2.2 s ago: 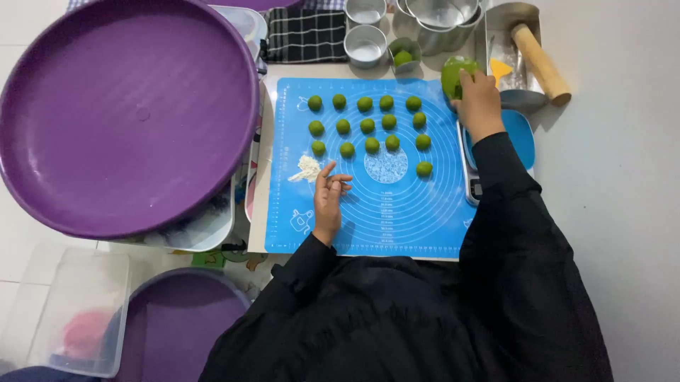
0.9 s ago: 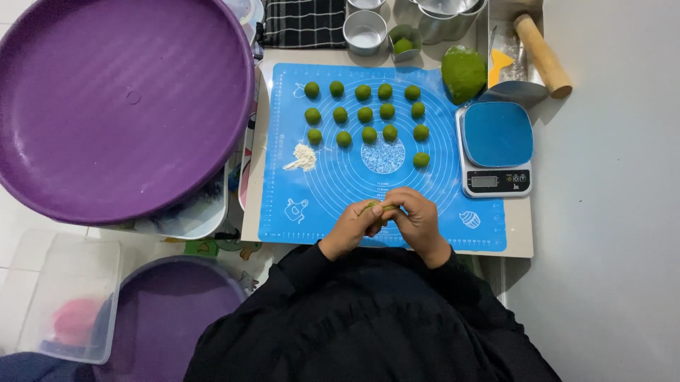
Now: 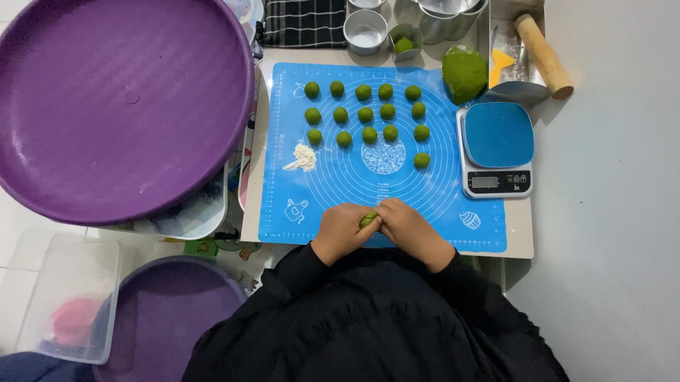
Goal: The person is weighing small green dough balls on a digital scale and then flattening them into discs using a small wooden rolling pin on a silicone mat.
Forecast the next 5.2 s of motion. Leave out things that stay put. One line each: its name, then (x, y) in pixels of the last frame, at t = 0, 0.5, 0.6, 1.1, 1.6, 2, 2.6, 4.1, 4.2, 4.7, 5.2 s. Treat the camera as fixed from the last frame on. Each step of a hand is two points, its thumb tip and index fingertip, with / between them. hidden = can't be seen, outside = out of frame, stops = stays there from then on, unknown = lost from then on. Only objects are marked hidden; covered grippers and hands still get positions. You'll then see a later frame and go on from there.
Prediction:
small green dough ball: (368, 220) (381, 238) (380, 237) (413, 227) (411, 205) (423, 178) (424, 181) (430, 180) (429, 188) (432, 193) (436, 199)
green dough scrap: hidden hidden hidden (349, 214) (366, 189) (357, 185) hidden (360, 192) stops
left hand: (381, 218)/(368, 229) (384, 237)/(377, 256) (379, 237)/(374, 256) (341, 207)/(338, 232) (365, 189)/(377, 178) (366, 191)/(362, 171) (394, 220)/(391, 231) (369, 192)/(372, 192) stops
right hand: (373, 222)/(380, 225) (392, 239)/(389, 253) (392, 237)/(386, 245) (420, 215)/(411, 232) (417, 202)/(413, 185) (413, 184)/(429, 155) (383, 225)/(384, 220) (428, 179)/(422, 175) (428, 184)/(419, 185) (445, 184)/(440, 210) (415, 189)/(414, 181)

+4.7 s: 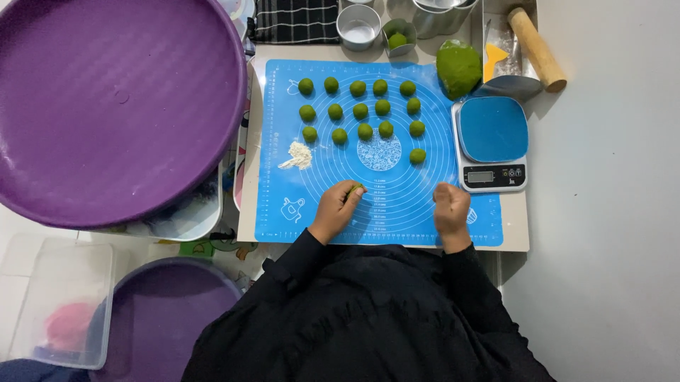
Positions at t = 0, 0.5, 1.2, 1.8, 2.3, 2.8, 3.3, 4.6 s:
small green dough ball: (429, 190) (433, 196) hidden hidden (508, 178) (515, 131) (503, 126) (501, 130)
green dough scrap: (356, 189) (356, 190) (358, 190) (356, 193) (354, 192) (354, 193) (357, 188) (352, 202)
left hand: (362, 187)/(367, 190) (364, 188)/(368, 190) (365, 190)/(369, 190) (363, 190)/(367, 191) (363, 188)/(368, 189) (362, 189)/(367, 190) (357, 188)/(368, 186) (353, 203)/(353, 215)
right hand: (442, 181)/(437, 207) (412, 187)/(411, 178) (476, 190)/(507, 179) (492, 181)/(507, 179) (497, 176)/(518, 158) (504, 135)/(514, 116) (497, 132)/(503, 110) (357, 210)/(352, 195)

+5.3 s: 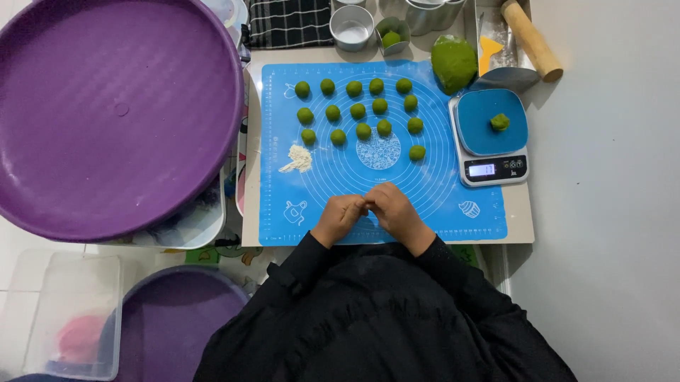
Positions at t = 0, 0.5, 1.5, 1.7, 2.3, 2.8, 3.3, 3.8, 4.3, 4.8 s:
left hand: (364, 194)/(359, 216) (364, 198)/(361, 167) (355, 188)/(364, 202) (357, 188)/(364, 203) (358, 188)/(362, 206) (360, 188)/(362, 205) (357, 189)/(370, 190) (358, 196)/(351, 167) (369, 196)/(371, 206) (364, 190)/(366, 204)
right hand: (363, 202)/(362, 201) (363, 204)/(360, 202) (508, 111)/(508, 103) (492, 115)/(495, 104) (487, 127)/(506, 107) (493, 120)/(507, 99) (358, 203)/(352, 185) (361, 198)/(353, 190) (372, 196)/(371, 197) (509, 111)/(510, 107)

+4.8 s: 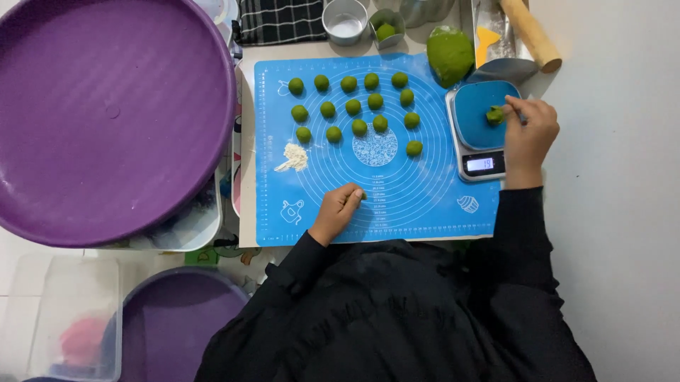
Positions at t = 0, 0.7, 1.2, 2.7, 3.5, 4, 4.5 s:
green dough scrap: (362, 195) (348, 189) (348, 190) (349, 185) (409, 108) (449, 56) (449, 56)
left hand: (360, 188)/(363, 201) (356, 187)/(361, 187) (358, 187)/(362, 184) (319, 192)/(324, 154) (329, 182)/(337, 156) (335, 177)/(342, 156) (356, 195)/(359, 163)
right hand: (506, 103)/(507, 99) (487, 116)/(495, 107) (436, 132)/(438, 122) (351, 188)/(345, 177) (436, 69)/(451, 27) (491, 113)/(491, 106) (355, 199)/(345, 197)

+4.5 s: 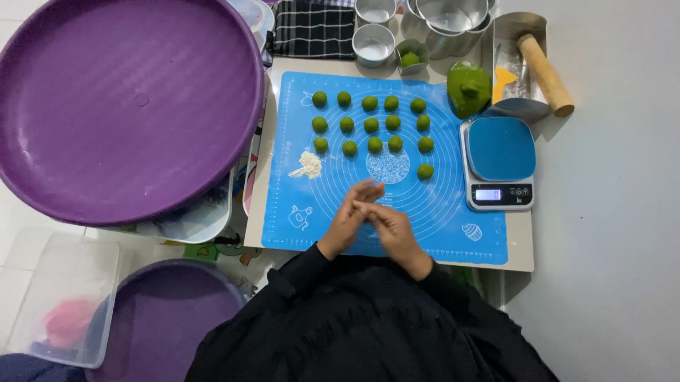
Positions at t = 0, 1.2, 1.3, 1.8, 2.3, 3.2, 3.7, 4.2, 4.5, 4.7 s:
small green dough ball: hidden (293, 199) (299, 195) (377, 205) (365, 201) (365, 209) (377, 212) (369, 211) (374, 212) (378, 211)
left hand: (366, 208)/(372, 179) (260, 191)/(292, 177) (261, 191)/(296, 164) (364, 208)/(367, 181) (362, 202)/(368, 186) (364, 210)/(364, 198) (369, 224)/(378, 203) (370, 216)/(367, 208) (371, 215)/(370, 211) (380, 221)/(363, 189)
right hand: (365, 212)/(355, 209) (311, 189)/(304, 165) (307, 214)/(300, 186) (372, 201)/(366, 200) (368, 217)/(366, 187) (371, 215)/(364, 199) (378, 210)/(374, 196) (365, 222)/(365, 199) (373, 214)/(368, 203) (380, 205)/(373, 201)

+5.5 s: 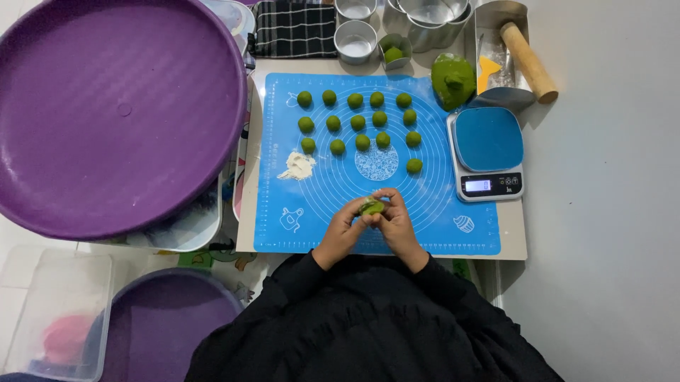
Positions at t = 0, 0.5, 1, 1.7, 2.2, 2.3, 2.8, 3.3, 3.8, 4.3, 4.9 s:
small green dough ball: (372, 207) (363, 209) (370, 210) (364, 211) (359, 212) (360, 216) (376, 215) (362, 208) (356, 211) (361, 213) (356, 211)
left hand: (371, 212)/(380, 195) (354, 206)/(371, 202) (363, 218)/(367, 193) (359, 214)/(368, 196) (351, 215)/(365, 196) (351, 217)/(368, 201) (378, 236)/(378, 195) (357, 212)/(362, 189) (368, 217)/(354, 180) (356, 212)/(366, 195) (353, 204)/(367, 193)
right hand: (373, 215)/(376, 197) (366, 210)/(353, 194) (366, 210)/(356, 201) (362, 210)/(356, 215) (368, 210)/(349, 206) (364, 217)/(351, 212) (371, 213)/(364, 212) (369, 207)/(355, 198) (363, 215)/(360, 206) (362, 217)/(358, 195) (351, 226)/(362, 205)

